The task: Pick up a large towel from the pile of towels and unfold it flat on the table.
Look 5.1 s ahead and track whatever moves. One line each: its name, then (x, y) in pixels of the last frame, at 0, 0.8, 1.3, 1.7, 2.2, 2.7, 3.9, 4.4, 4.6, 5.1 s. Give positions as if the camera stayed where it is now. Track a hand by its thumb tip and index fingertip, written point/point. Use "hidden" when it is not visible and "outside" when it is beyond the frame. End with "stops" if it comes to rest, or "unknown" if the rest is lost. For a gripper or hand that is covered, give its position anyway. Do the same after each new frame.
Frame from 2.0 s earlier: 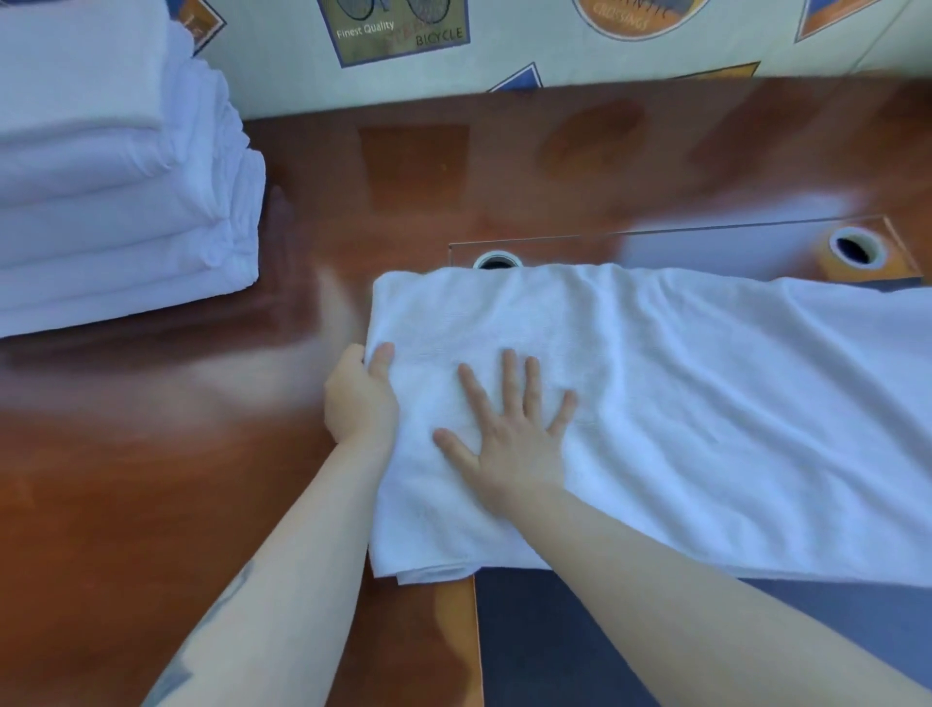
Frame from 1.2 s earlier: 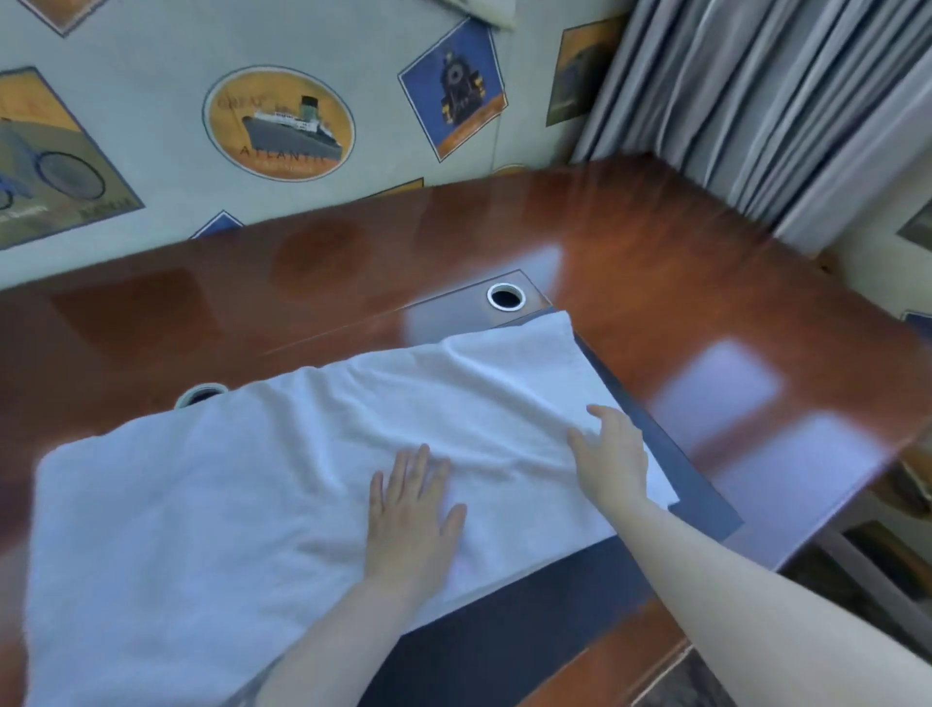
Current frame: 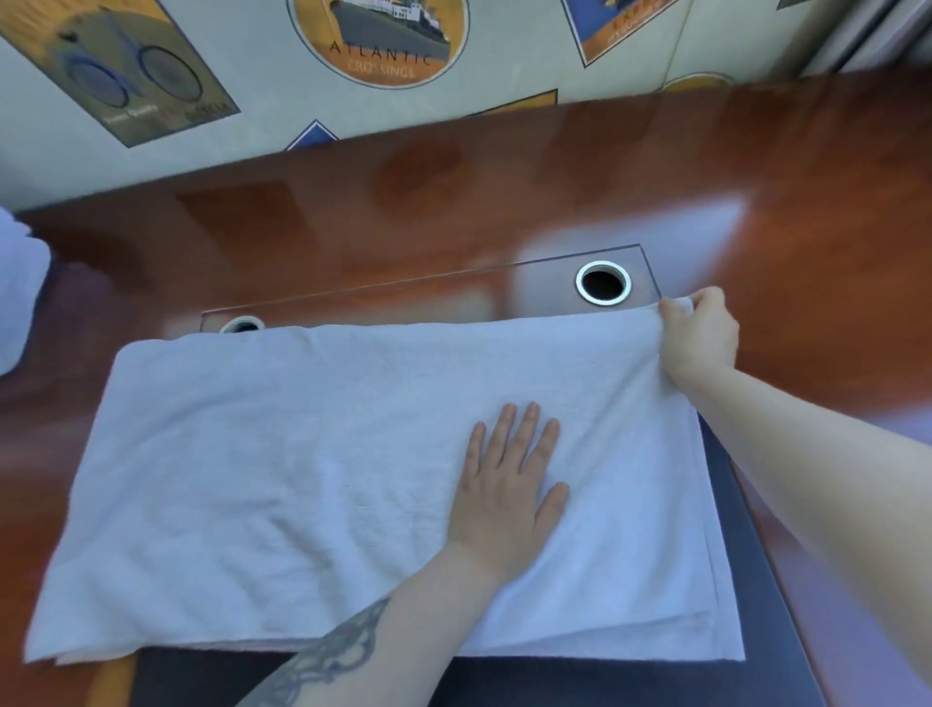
large white towel: (400, 481) (377, 497) (404, 495) (423, 479) (337, 536) (337, 536) (504, 535) (560, 547) (527, 572) (369, 571)
left hand: (559, 481)/(547, 424) (571, 571)/(568, 494) (382, 532)/(371, 465) (313, 583)/(302, 502) (200, 597)/(210, 527) (244, 568)/(232, 509) (677, 392)/(685, 333) (736, 363)/(759, 342) unknown
right hand: (675, 299)/(685, 309) (732, 547)/(720, 606) (707, 612)/(756, 600) (744, 642)/(777, 633) (266, 607)/(283, 535) (636, 624)/(711, 598) (695, 637)/(721, 656) (884, 647)/(908, 680) (795, 688)/(808, 692) outside

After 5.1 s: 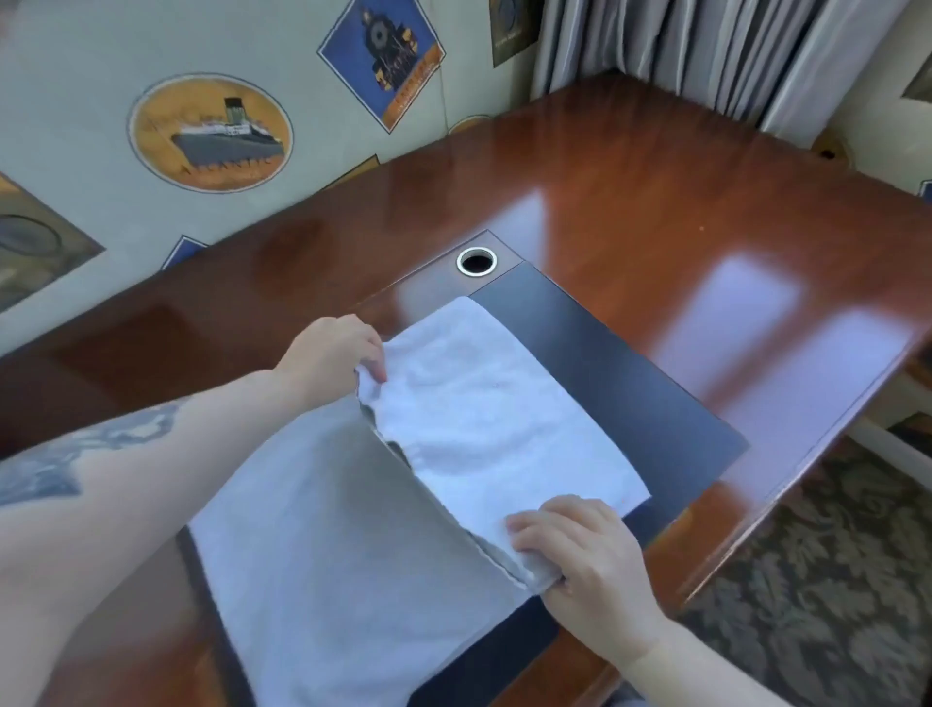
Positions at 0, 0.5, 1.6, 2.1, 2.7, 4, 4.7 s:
large white towel: (422, 481) (407, 515) (432, 498) (437, 484) (399, 528) (416, 524) (419, 486)
left hand: (343, 372)/(379, 380) (346, 390)/(376, 393) (472, 344)/(479, 338) (421, 320)/(445, 303) (241, 503)/(292, 446) (401, 480)/(452, 437) (371, 500)/(344, 457)
right hand: (547, 537)/(529, 548) (540, 610)/(496, 601) (584, 456)/(611, 456) (601, 476)/(602, 460) outside/(387, 660) (495, 515)/(475, 483) (395, 524)/(361, 475)

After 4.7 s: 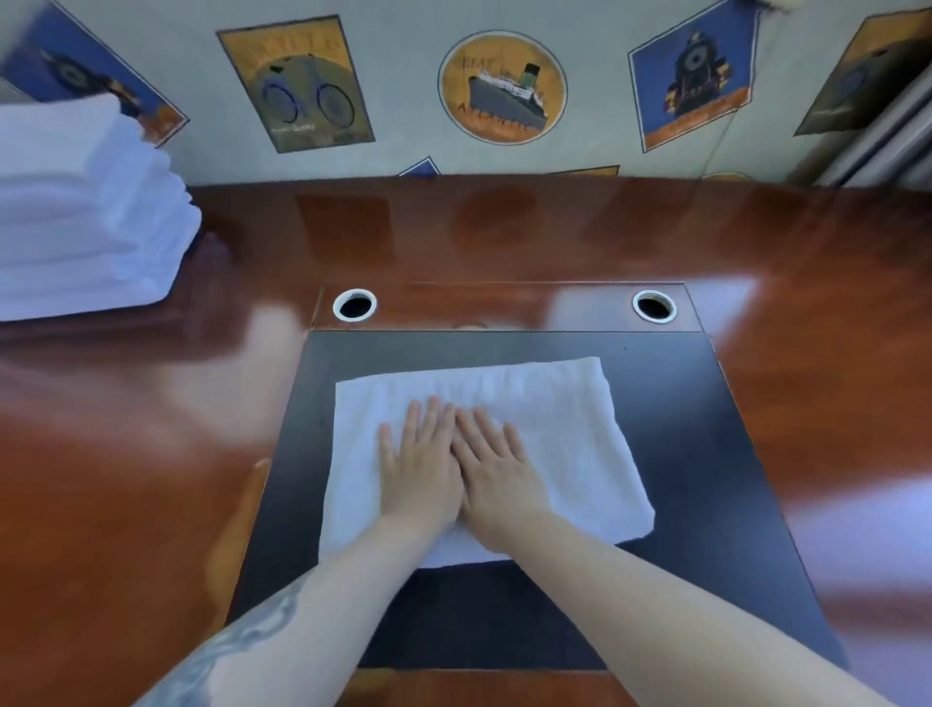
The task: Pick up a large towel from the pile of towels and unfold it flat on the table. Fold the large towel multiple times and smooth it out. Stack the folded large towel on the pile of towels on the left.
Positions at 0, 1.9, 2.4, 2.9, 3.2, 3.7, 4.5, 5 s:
large white towel: (488, 455) hidden (15, 333) outside outside outside outside outside

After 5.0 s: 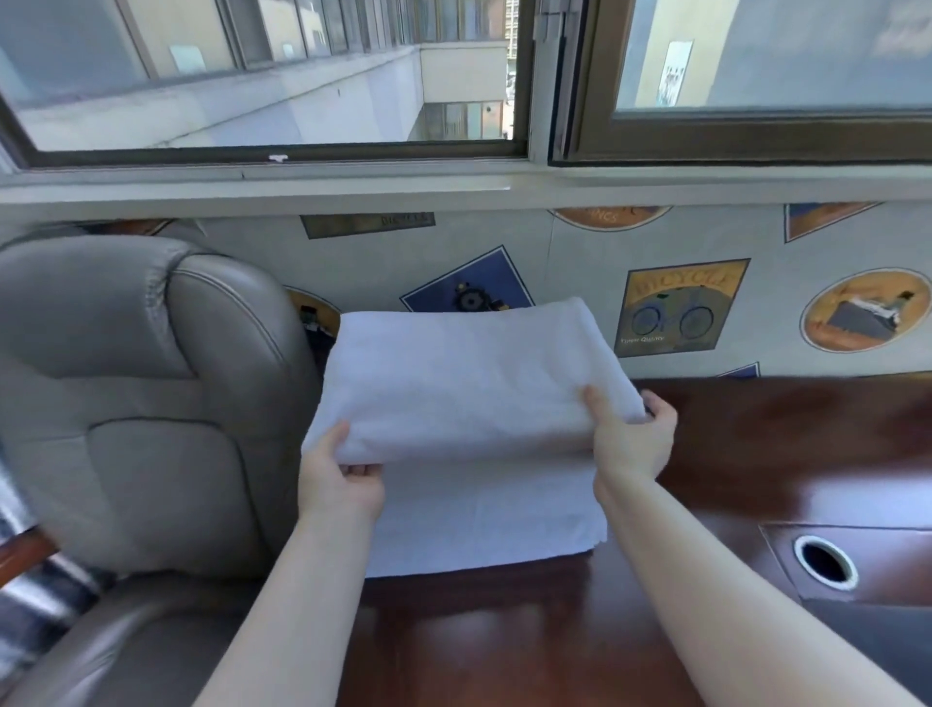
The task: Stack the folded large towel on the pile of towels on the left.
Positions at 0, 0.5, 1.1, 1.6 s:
left hand: (353, 416)/(347, 409) (297, 414)/(268, 379) (415, 362)/(396, 332) (419, 358)/(410, 330)
right hand: (591, 382)/(632, 390) (628, 366)/(652, 354) (498, 367)/(525, 332) (481, 367)/(494, 335)

